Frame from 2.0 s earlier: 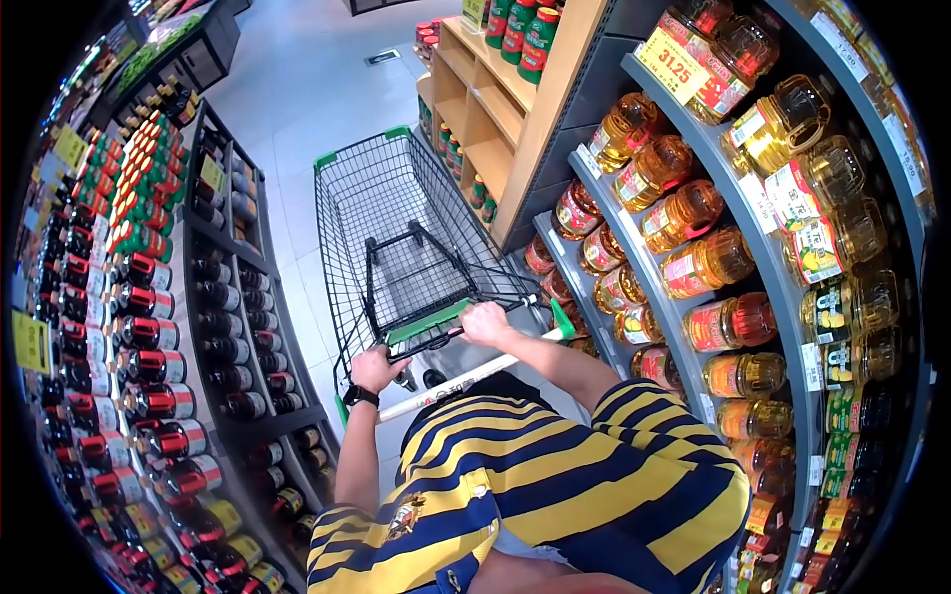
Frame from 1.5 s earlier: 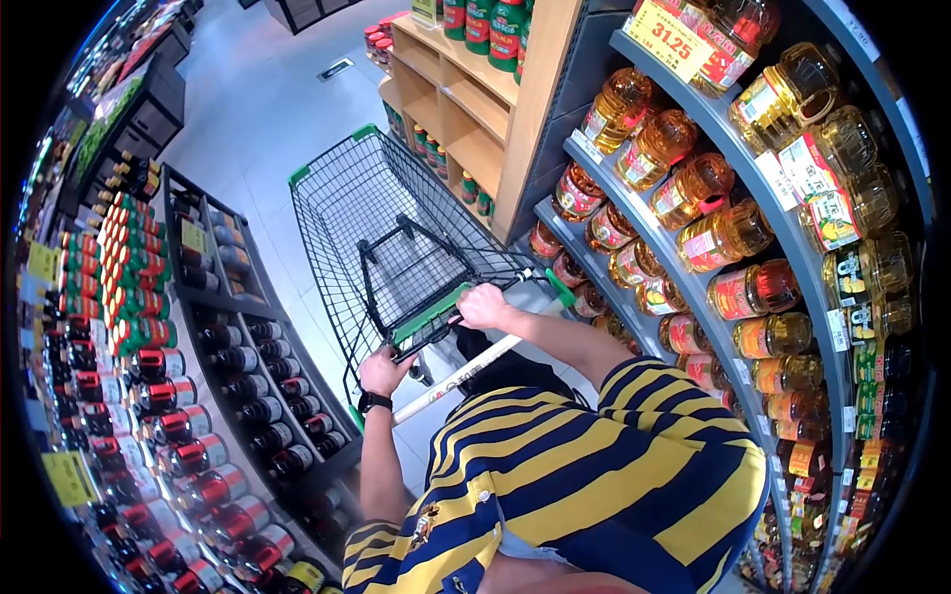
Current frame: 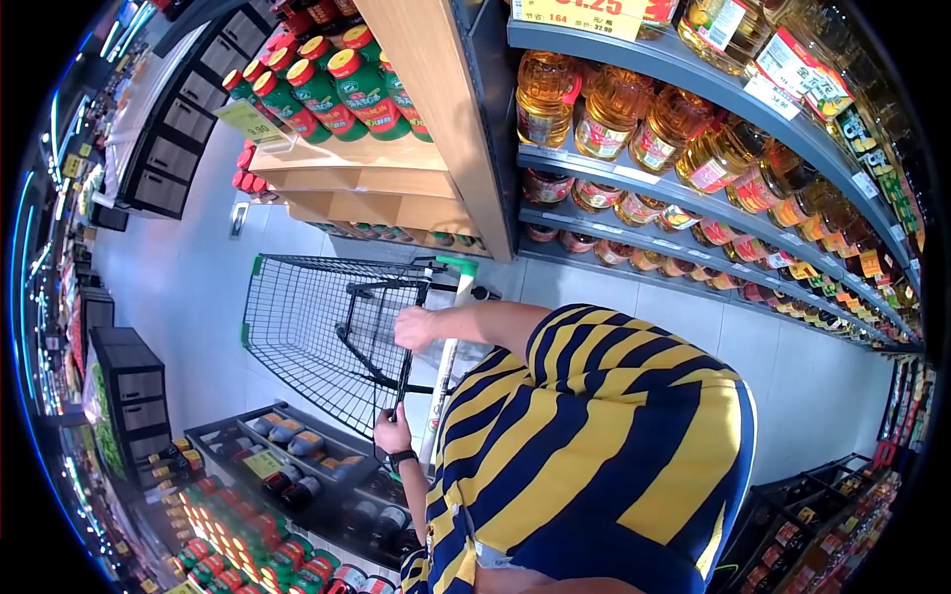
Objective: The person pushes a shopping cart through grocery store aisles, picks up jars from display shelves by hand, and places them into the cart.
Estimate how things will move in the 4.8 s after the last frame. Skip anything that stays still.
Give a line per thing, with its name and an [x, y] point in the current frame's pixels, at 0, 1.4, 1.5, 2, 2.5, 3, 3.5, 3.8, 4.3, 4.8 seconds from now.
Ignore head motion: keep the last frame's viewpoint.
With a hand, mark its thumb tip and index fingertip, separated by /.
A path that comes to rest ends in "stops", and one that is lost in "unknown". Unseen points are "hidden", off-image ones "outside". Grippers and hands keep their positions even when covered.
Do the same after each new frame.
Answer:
wire shopping cart with green trim: [354, 339] [339, 372] [337, 373] [333, 372] [332, 364] [339, 362] [352, 352] stops
left hand: [400, 403]/[392, 411] [384, 420]/[373, 428] [384, 421]/[373, 429] [378, 424]/[369, 429] [378, 417]/[369, 423] [384, 412]/[375, 419] [393, 403]/[384, 412] [399, 399]/[389, 408] [407, 401]/[397, 410] [407, 401]/[397, 410]
right hand: [416, 347]/[415, 339] [408, 370]/[407, 367] [404, 372]/[405, 369] [402, 381]/[402, 376] [403, 390]/[394, 368] [408, 383]/[414, 377] [416, 373]/[433, 374] [423, 367]/[438, 368] [432, 367]/[447, 368] [432, 367]/[444, 367]

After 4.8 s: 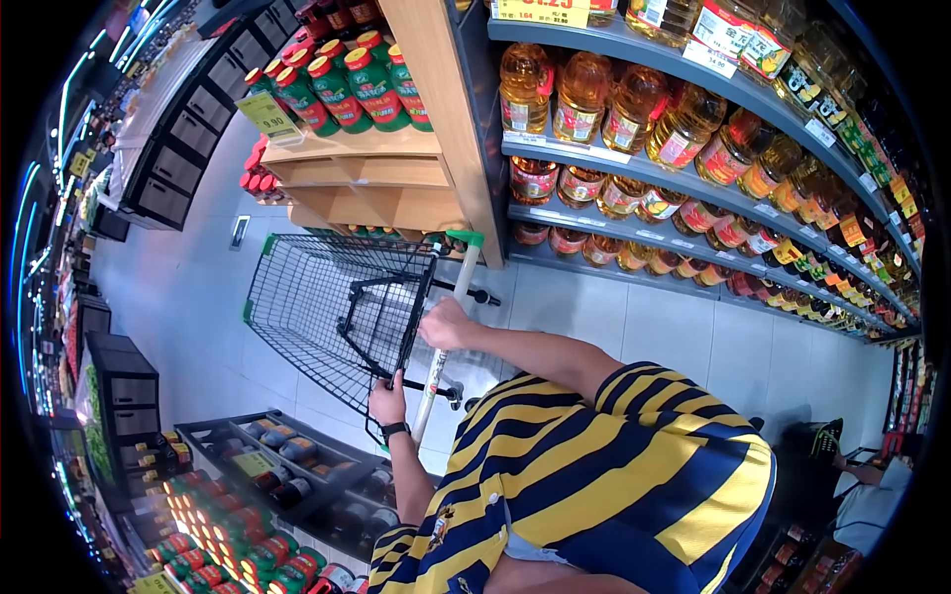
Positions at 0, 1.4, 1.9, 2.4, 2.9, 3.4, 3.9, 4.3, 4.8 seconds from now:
left hand: [399, 372]/[389, 384] [388, 365]/[378, 378] [386, 365]/[376, 378] [386, 364]/[376, 377] [385, 364]/[376, 377] stops

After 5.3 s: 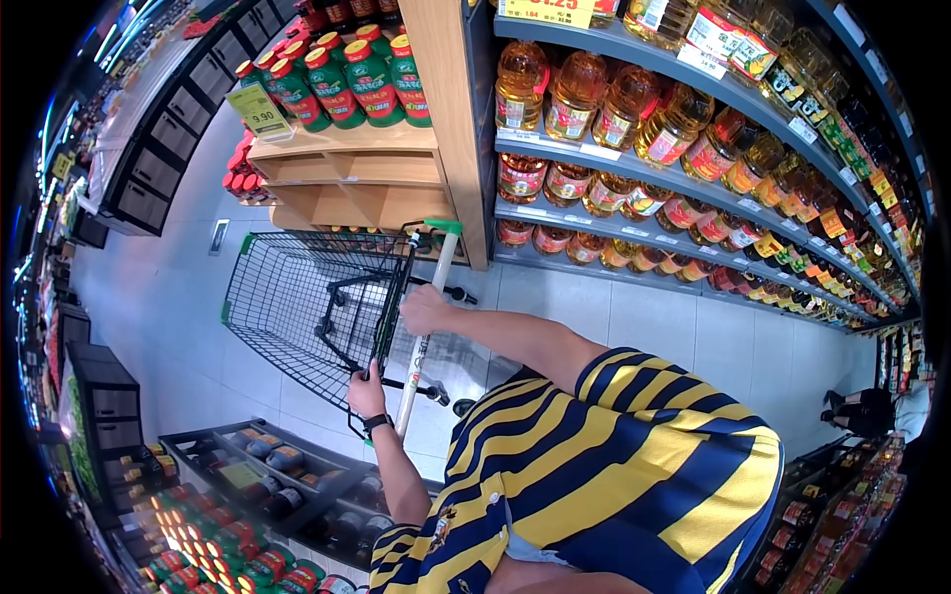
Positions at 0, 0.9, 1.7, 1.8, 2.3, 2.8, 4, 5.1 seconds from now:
wire shopping cart with green trim: [334, 313] [333, 313] [334, 313] [334, 313] [334, 312] [334, 314] [327, 316] [320, 351]
left hand: [372, 361]/[364, 375] [373, 361]/[364, 374] [373, 361]/[363, 375] [373, 361]/[364, 375] [373, 360]/[363, 375] [373, 360]/[363, 374] [371, 365]/[362, 379] [367, 406]/[356, 413]
right hand: [417, 321]/[420, 321] [416, 321]/[420, 321] [416, 322]/[419, 322] [415, 322]/[419, 322] [416, 321]/[419, 322] [416, 321]/[419, 322] [409, 328]/[418, 326] [394, 360]/[386, 339]

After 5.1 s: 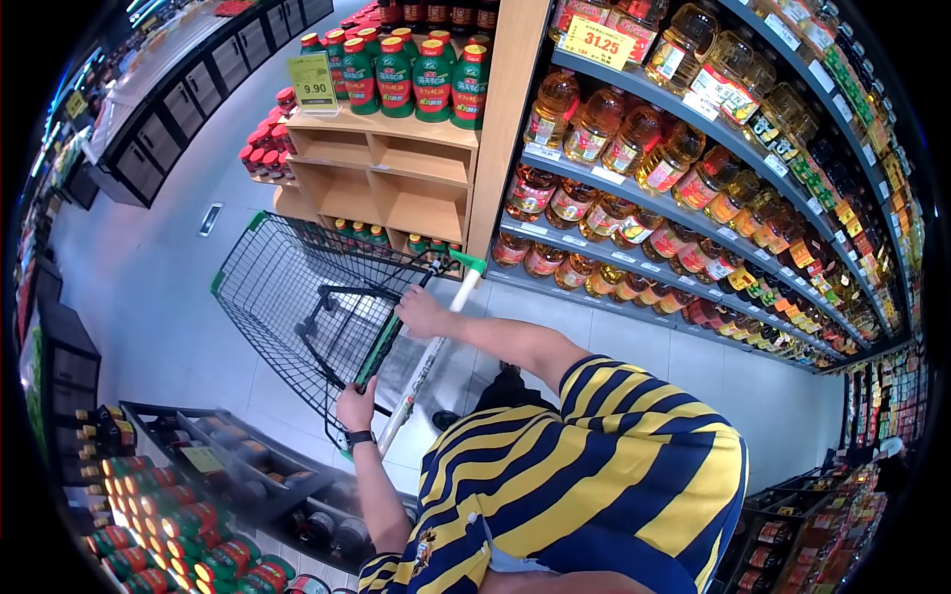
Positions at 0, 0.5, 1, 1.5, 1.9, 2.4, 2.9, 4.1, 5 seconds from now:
wire shopping cart with green trim: [334, 316] [335, 317] [307, 308] [256, 277] [223, 263] [192, 255] [184, 234] [175, 193] [180, 164]
left hand: [375, 379]/[359, 389] [376, 388]/[360, 396] [346, 366]/[333, 378] [291, 335]/[282, 348] [256, 315]/[250, 330] [219, 295]/[214, 311] [192, 283]/[187, 294] [165, 240]/[162, 245] [159, 207]/[156, 209]
right hand: [410, 334]/[404, 312] [406, 340]/[408, 328] [372, 320]/[375, 310] [317, 294]/[319, 285] [277, 269]/[281, 267] [241, 263]/[246, 253] [215, 253]/[220, 246] [186, 219]/[192, 215] [177, 198]/[182, 195]

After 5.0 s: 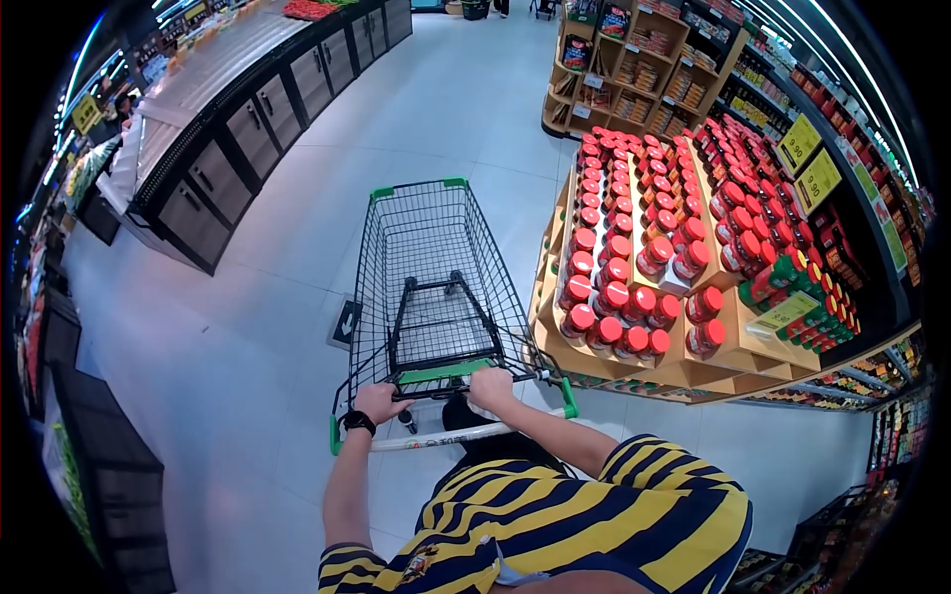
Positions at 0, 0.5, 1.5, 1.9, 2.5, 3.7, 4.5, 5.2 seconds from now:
wire shopping cart with green trim: [434, 309] [435, 252] [432, 186] [427, 171] [450, 145] [470, 114] [488, 115] [485, 116]
left hand: [413, 403]/[391, 398] [409, 341]/[387, 338] [405, 245]/[389, 245] [392, 218]/[379, 219] [407, 185]/[397, 183] [435, 134]/[426, 135] [451, 129]/[442, 127] [449, 131]/[439, 130]
right hand: [467, 391]/[478, 386] [461, 339]/[475, 337] [454, 259]/[469, 259] [436, 240]/[451, 241] [443, 204]/[457, 206] [467, 159]/[479, 160] [480, 147]/[490, 150] [479, 152]/[490, 154]

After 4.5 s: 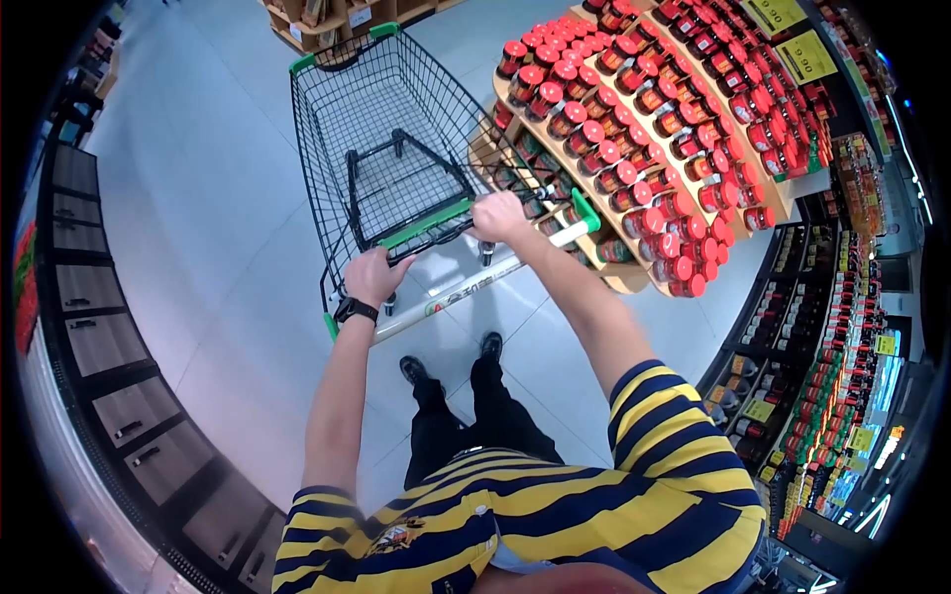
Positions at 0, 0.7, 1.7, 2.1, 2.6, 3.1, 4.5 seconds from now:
wire shopping cart with green trim: [409, 171] [416, 181] [430, 196] [435, 204] [443, 229] [448, 242] [473, 248]
left hand: [413, 258]/[386, 263] [425, 271]/[398, 277] [425, 276]/[397, 279] [422, 283]/[396, 284] [420, 298]/[395, 301] [438, 328]/[411, 329] [430, 342]/[407, 340]
right hand: [468, 232]/[483, 220] [482, 243]/[498, 231] [480, 249]/[494, 238] [482, 255]/[491, 246] [479, 269]/[488, 257] [490, 298]/[503, 287] [499, 321]/[503, 317]

